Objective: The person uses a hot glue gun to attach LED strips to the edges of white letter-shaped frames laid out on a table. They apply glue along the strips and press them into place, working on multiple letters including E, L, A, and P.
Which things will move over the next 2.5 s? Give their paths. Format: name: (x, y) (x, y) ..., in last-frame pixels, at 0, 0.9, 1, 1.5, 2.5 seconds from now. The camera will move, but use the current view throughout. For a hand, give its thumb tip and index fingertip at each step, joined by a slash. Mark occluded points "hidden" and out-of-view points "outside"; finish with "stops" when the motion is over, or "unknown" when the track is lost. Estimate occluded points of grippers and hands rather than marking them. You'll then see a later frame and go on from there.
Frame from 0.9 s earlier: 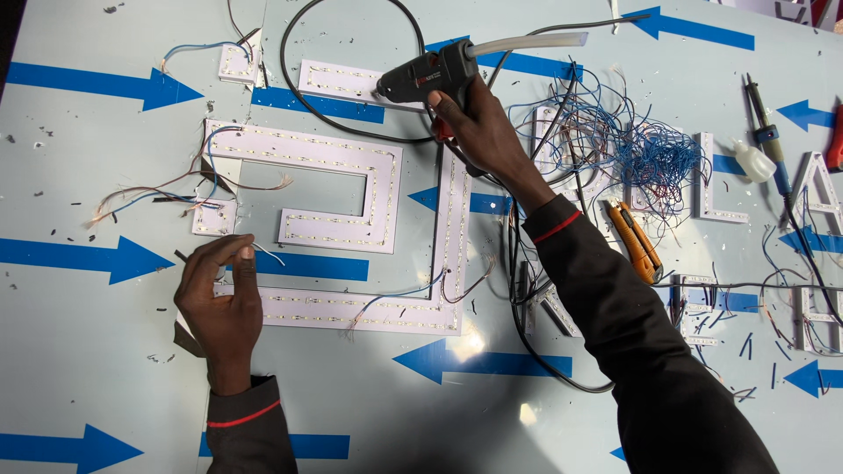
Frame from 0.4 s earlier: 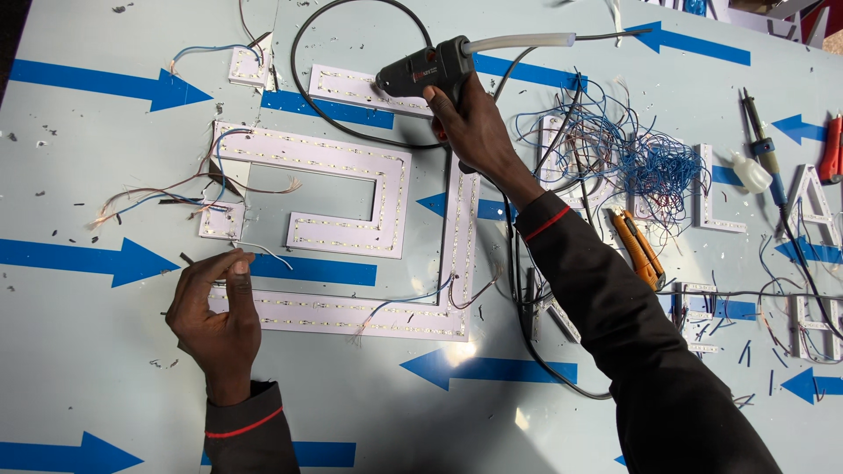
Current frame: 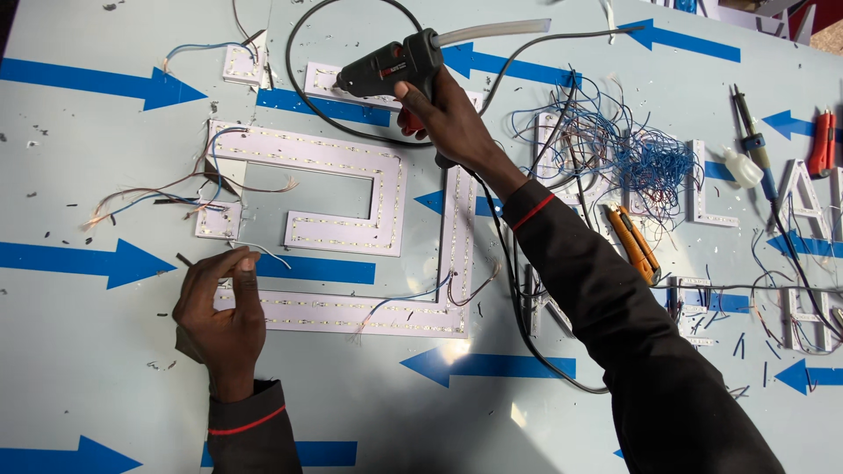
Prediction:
black hot glue gun: (395, 67) (379, 53) (378, 53) (339, 53) (302, 42)
short white wire: (263, 249) (260, 252) (261, 253) (256, 252) (243, 251)
left hand: (243, 259)/(250, 251) (254, 262)/(258, 252) (253, 262)/(259, 253) (263, 263)/(271, 254) (210, 241)/(208, 227)
right hand: (401, 86)/(403, 74) (375, 79)/(390, 54) (375, 79)/(391, 55) (344, 79)/(350, 55) (300, 66)/(317, 51)

